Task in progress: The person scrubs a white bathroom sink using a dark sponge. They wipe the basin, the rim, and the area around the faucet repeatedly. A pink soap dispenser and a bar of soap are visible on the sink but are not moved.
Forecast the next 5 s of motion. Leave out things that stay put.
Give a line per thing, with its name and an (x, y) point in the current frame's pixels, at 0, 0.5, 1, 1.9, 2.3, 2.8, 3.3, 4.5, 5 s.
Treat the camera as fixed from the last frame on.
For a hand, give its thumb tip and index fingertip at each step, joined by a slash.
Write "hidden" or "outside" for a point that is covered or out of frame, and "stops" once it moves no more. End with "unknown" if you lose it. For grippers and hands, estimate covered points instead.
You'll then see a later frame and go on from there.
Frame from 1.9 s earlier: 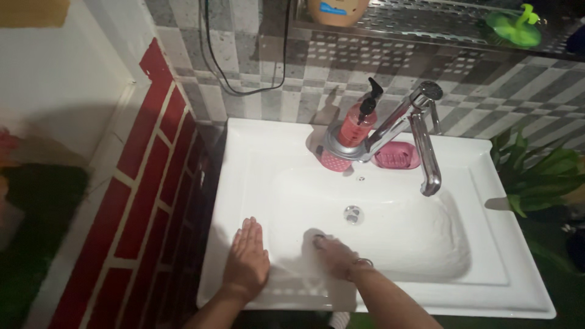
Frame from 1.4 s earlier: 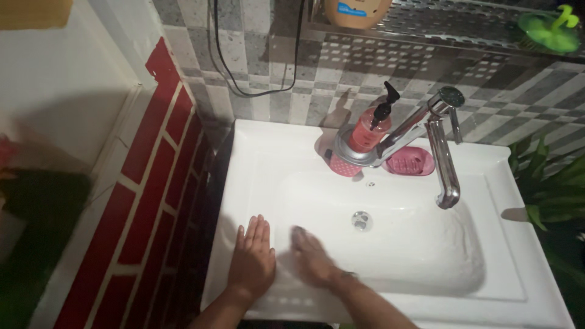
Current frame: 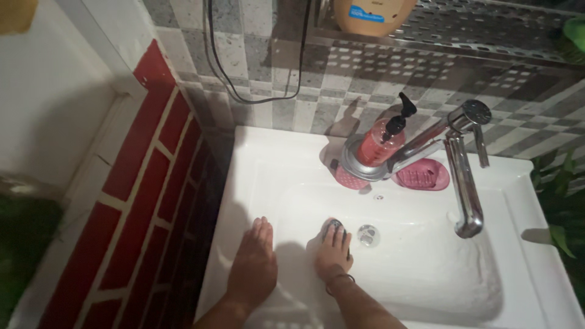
dark oval scrubber with pink underside: (335, 232) (329, 220) (308, 222) (304, 242) (334, 264) (318, 287) (311, 283) (293, 230) (291, 205)
right hand: (321, 247)/(333, 228) (315, 237)/(328, 213) (300, 244)/(306, 216) (294, 267)/(305, 238) (336, 276)/(328, 260) (320, 300)/(309, 290) (309, 290)/(301, 280) (282, 255)/(285, 240) (281, 220)/(287, 205)

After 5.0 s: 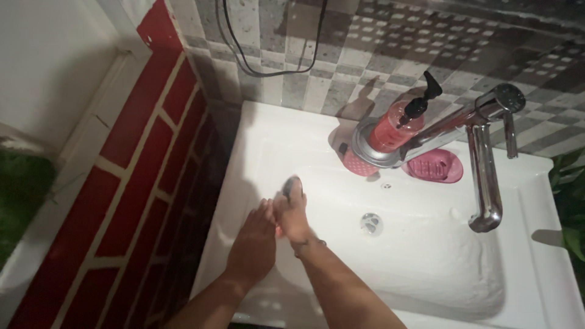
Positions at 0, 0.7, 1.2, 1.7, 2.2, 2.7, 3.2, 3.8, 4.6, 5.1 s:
dark oval scrubber with pink underside: (292, 190) (303, 193) (332, 204) (300, 177) (323, 188) (358, 218) (329, 222) (309, 217) (342, 213) (314, 229)
right hand: (281, 205)/(287, 190) (292, 199)/(299, 186) (319, 215)/(333, 196) (285, 185)/(308, 169) (312, 189)/(331, 177) (339, 221)/(350, 201) (314, 237)/(322, 212) (297, 235)/(304, 209) (321, 218)/(341, 199) (307, 249)/(313, 221)

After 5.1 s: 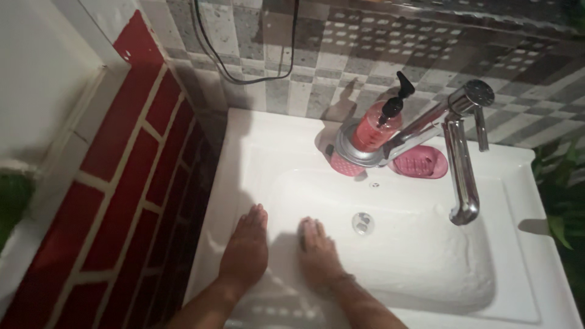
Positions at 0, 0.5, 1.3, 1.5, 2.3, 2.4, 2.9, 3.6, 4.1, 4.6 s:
dark oval scrubber with pink underside: (308, 232) (279, 237) (285, 233) (330, 237) (388, 235) (412, 237) (320, 212) (333, 238) (347, 230) (348, 223)
left hand: (256, 234)/(262, 211) (265, 234)/(261, 213) (260, 234)/(262, 211) (258, 234)/(263, 209) (266, 245)/(261, 210) (266, 245)/(263, 210) (264, 245)/(261, 210) (265, 243)/(262, 210) (265, 246)/(259, 211) (288, 265)/(285, 234)
right hand: (302, 252)/(306, 224) (271, 252)/(282, 226) (273, 244)/(289, 219) (321, 243)/(330, 221) (378, 236)/(388, 217) (396, 238)/(409, 224) (311, 222)/(316, 198) (323, 258)/(330, 231) (341, 244)/(348, 222) (338, 230)/(347, 214)

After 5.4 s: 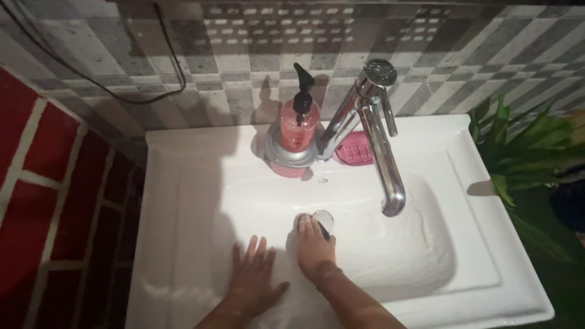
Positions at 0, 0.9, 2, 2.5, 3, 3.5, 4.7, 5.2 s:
dark oval scrubber with pink underside: (312, 228) (342, 243) (328, 214) (334, 219) (338, 220) (302, 246) (308, 240) (322, 236)
left hand: (287, 286)/(270, 249) (287, 285)/(269, 248) (288, 284)/(270, 245) (289, 283)/(271, 245) (289, 284)/(271, 246) (289, 282)/(271, 243) (222, 260)/(210, 228) (226, 257)/(202, 227)
right hand: (305, 242)/(305, 219) (337, 256)/(331, 232) (316, 227)/(324, 222) (325, 227)/(325, 218) (326, 233)/(330, 222) (298, 260)/(296, 246) (298, 257)/(298, 236) (312, 256)/(312, 231)

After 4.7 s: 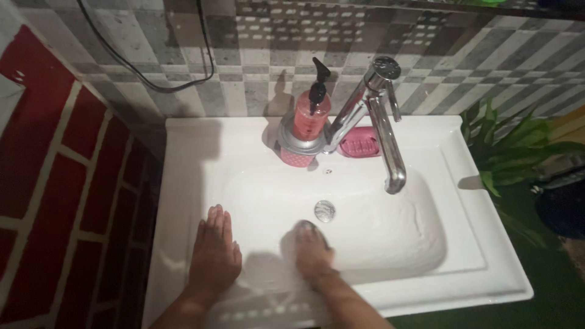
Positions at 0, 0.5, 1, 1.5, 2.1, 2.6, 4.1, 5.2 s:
dark oval scrubber with pink underside: (310, 233) (324, 228) (266, 229) (262, 222) (280, 204) (305, 218) (394, 252) (376, 215)
left hand: (234, 244)/(224, 213) (237, 242)/(216, 212) (236, 237)/(220, 210) (233, 236)/(220, 211) (245, 240)/(226, 210) (248, 245)/(226, 208) (381, 272)/(398, 254) (382, 234)/(382, 214)
right hand: (300, 248)/(301, 229) (314, 246)/(314, 224) (265, 252)/(267, 227) (256, 250)/(254, 222) (265, 225)/(268, 202) (297, 233)/(302, 208) (414, 285)/(408, 274) (412, 296)/(410, 285)

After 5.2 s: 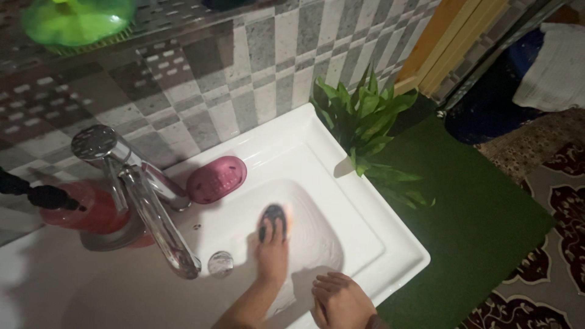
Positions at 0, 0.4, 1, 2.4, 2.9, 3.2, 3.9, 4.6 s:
dark oval scrubber with pink underside: (273, 223) (289, 259) (296, 239) (282, 207) (309, 235) (292, 210) (302, 201) (307, 176)
left hand: (288, 239)/(278, 220) (286, 282)/(295, 261) (300, 262)/(301, 239) (291, 229)/(289, 210) (306, 258)/(312, 241) (300, 231)/(298, 211) (306, 222)/(308, 201) (313, 200)/(318, 175)

